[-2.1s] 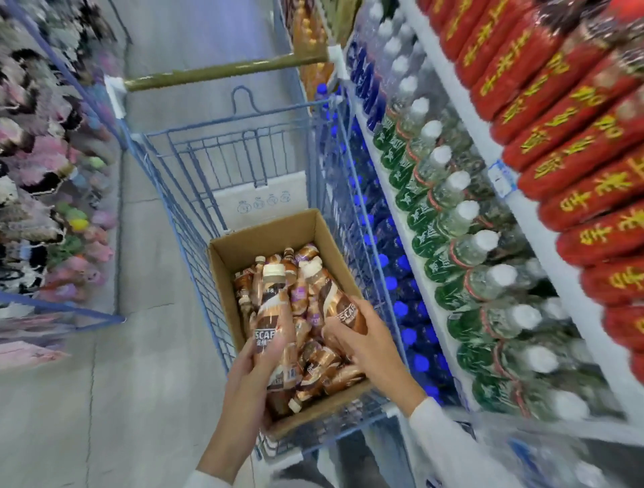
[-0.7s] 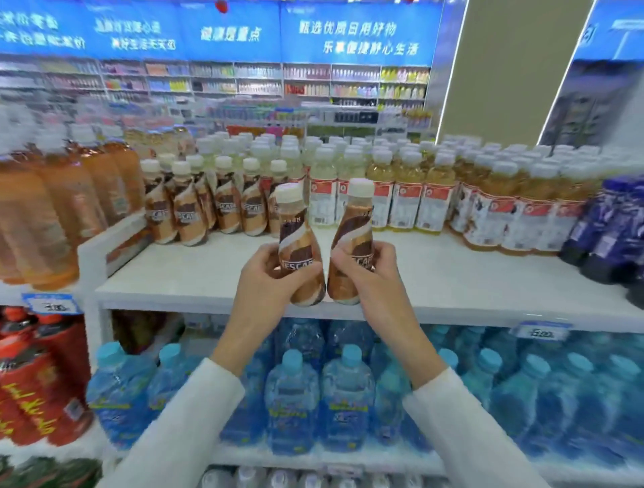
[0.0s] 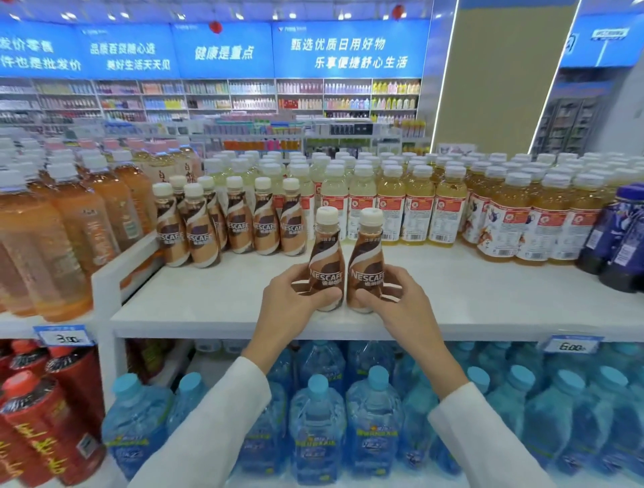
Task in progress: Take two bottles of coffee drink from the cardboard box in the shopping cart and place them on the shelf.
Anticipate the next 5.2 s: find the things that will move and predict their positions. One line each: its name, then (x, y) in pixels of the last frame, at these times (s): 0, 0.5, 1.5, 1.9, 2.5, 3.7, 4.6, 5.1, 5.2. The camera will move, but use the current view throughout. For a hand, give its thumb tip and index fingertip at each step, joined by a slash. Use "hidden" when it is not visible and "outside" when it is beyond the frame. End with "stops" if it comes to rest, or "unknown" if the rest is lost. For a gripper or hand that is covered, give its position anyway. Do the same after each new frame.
brown Nescafe coffee bottle: (326, 262) (317, 262) (232, 225) stops
brown Nescafe coffee bottle: (366, 262) (355, 263) (260, 225) stops
left hand: (339, 292)/(322, 266) (330, 293)/(303, 269) (245, 251)/(220, 240) (241, 249)/(217, 241) (244, 249)/(220, 241) outside outside outside outside
right hand: (357, 294)/(374, 269) (336, 298)/(358, 270) (249, 253)/(271, 236) (250, 253)/(272, 234) (252, 252)/(273, 235) outside outside outside unknown

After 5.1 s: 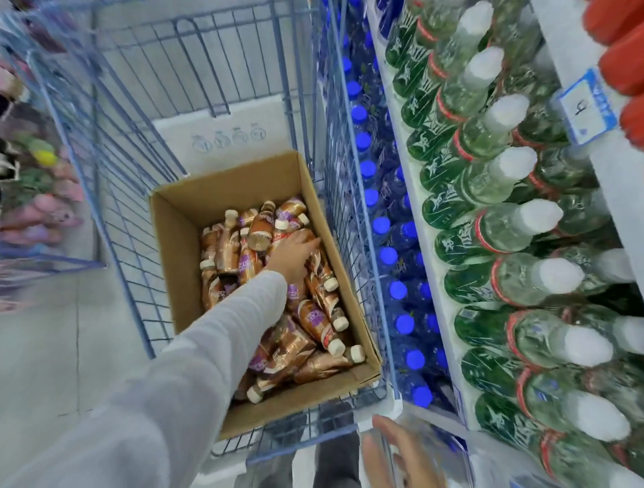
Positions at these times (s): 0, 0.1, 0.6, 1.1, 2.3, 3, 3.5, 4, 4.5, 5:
brown Nescafe coffee bottle: (320, 266) (320, 266) (303, 263) (159, 368) (195, 358) hidden hidden hidden hidden hidden
brown Nescafe coffee bottle: hidden hidden hidden (256, 309) (317, 334) hidden hidden hidden hidden hidden
left hand: (298, 264)/(316, 236) (300, 262)/(316, 231) (304, 281)/(297, 246) (184, 385)/(177, 377) (219, 380)/(219, 375) unknown

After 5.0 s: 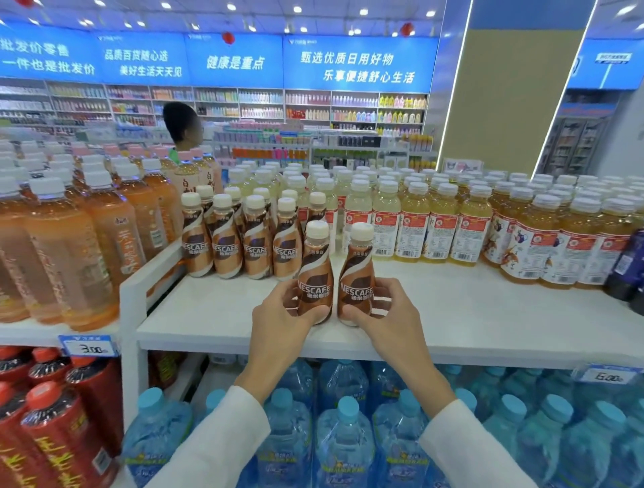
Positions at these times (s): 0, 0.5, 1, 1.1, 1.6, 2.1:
brown Nescafe coffee bottle: (315, 273) (206, 264) (193, 255) (189, 252) (180, 248) (179, 248)
brown Nescafe coffee bottle: (356, 275) (314, 244) stops
left hand: (322, 306)/(300, 279) (221, 292)/(199, 270) (202, 285)/(176, 262) (198, 284)/(171, 264) (193, 274)/(162, 254) (193, 277)/(162, 258)
right hand: (340, 306)/(363, 281) (303, 270)/(324, 247) stops

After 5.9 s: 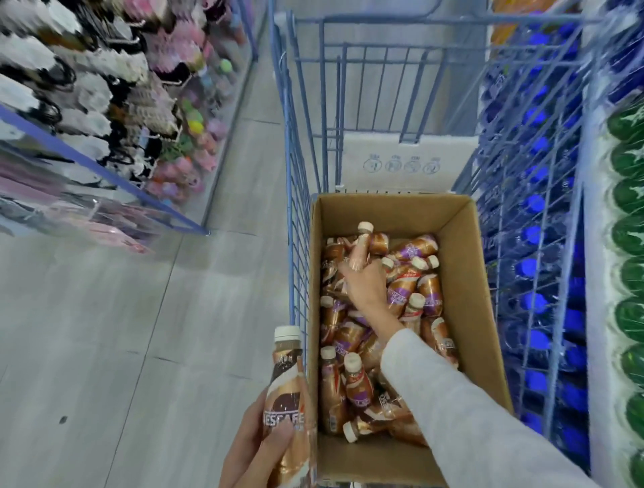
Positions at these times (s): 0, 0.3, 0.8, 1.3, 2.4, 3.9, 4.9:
brown Nescafe coffee bottle: (288, 408) (398, 440) hidden hidden hidden hidden hidden
brown Nescafe coffee bottle: (359, 252) (448, 326) hidden hidden hidden hidden hidden
left hand: (301, 412)/(292, 386) (412, 462)/(390, 386) unknown
right hand: (341, 258)/(367, 255) (433, 356)/(469, 339) unknown

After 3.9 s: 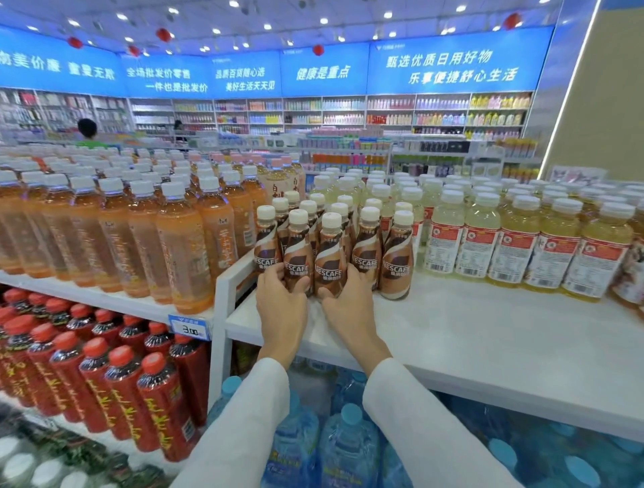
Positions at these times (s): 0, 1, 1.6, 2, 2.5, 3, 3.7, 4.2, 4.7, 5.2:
left hand: (307, 277)/(286, 262) (302, 290)/(280, 277) outside outside outside outside outside outside outside outside
right hand: (321, 290)/(341, 267) (323, 298)/(348, 274) outside outside outside outside outside outside outside outside

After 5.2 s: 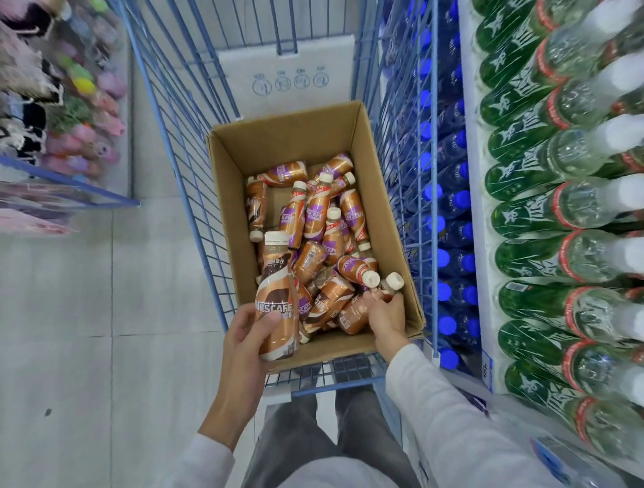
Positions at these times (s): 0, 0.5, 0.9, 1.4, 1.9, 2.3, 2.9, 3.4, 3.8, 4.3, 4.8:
brown Nescafe coffee bottle: (277, 297) (369, 270) hidden hidden hidden hidden hidden hidden hidden hidden hidden
brown Nescafe coffee bottle: (366, 306) (494, 354) hidden hidden hidden hidden hidden hidden hidden hidden hidden
left hand: (279, 317)/(276, 307) (369, 294)/(357, 259) unknown
right hand: (366, 290)/(386, 285) (495, 334)/(504, 290) unknown

